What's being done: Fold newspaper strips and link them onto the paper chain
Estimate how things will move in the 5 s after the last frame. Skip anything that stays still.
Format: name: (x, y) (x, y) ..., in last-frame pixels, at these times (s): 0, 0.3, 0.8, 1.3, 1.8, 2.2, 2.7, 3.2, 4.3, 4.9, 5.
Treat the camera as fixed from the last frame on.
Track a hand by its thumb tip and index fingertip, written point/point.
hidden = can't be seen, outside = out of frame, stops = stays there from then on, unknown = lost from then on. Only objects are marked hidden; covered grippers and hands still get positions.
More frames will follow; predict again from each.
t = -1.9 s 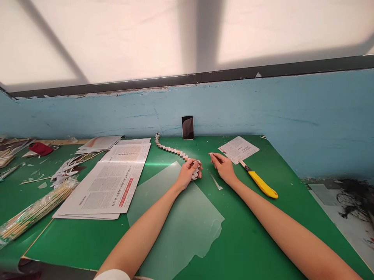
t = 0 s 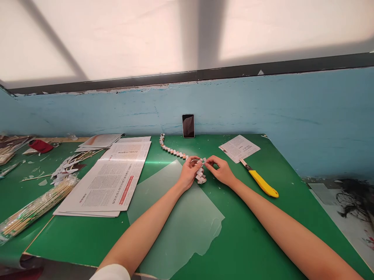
left hand: (202, 162)/(198, 159) (204, 164)/(200, 162) (204, 164)/(200, 162) (203, 163)/(199, 162) (204, 163)/(200, 163) (205, 164)/(201, 164) stops

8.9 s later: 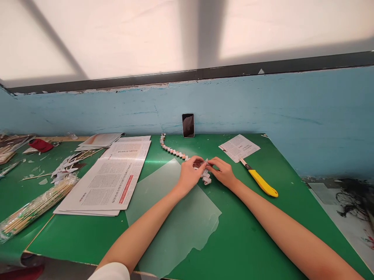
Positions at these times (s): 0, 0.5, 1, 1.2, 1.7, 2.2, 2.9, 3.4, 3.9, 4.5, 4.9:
left hand: (208, 164)/(206, 163) (206, 166)/(209, 164) (206, 166)/(209, 164) (207, 166)/(208, 165) (206, 164)/(204, 168) (205, 165)/(203, 168) (204, 163)/(202, 166) (202, 162)/(201, 165) stops

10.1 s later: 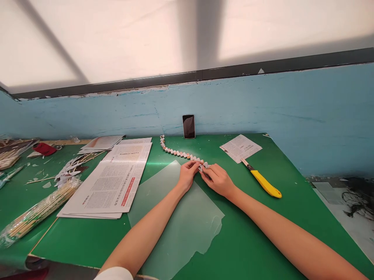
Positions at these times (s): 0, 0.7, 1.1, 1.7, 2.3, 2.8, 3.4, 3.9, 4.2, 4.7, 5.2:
right hand: (203, 173)/(201, 172) (204, 171)/(204, 172) (204, 170)/(203, 172) (204, 171)/(203, 174) (205, 169)/(202, 167) (208, 164)/(203, 160) (203, 168)/(201, 166) stops

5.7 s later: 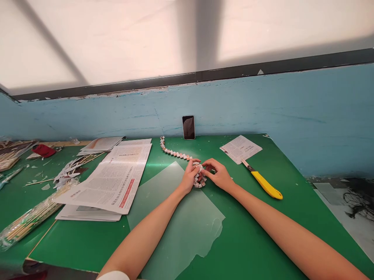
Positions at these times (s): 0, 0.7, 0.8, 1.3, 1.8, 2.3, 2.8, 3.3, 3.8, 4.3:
left hand: (201, 166)/(200, 163) (205, 169)/(202, 165) (206, 169)/(203, 165) (206, 170)/(203, 165) (206, 169)/(204, 165) (207, 170)/(205, 165) stops
right hand: (202, 170)/(202, 167) (204, 167)/(206, 170) (204, 168)/(207, 171) (206, 169)/(209, 171) (206, 167)/(209, 170) (205, 168)/(208, 173) (204, 171)/(210, 176) stops

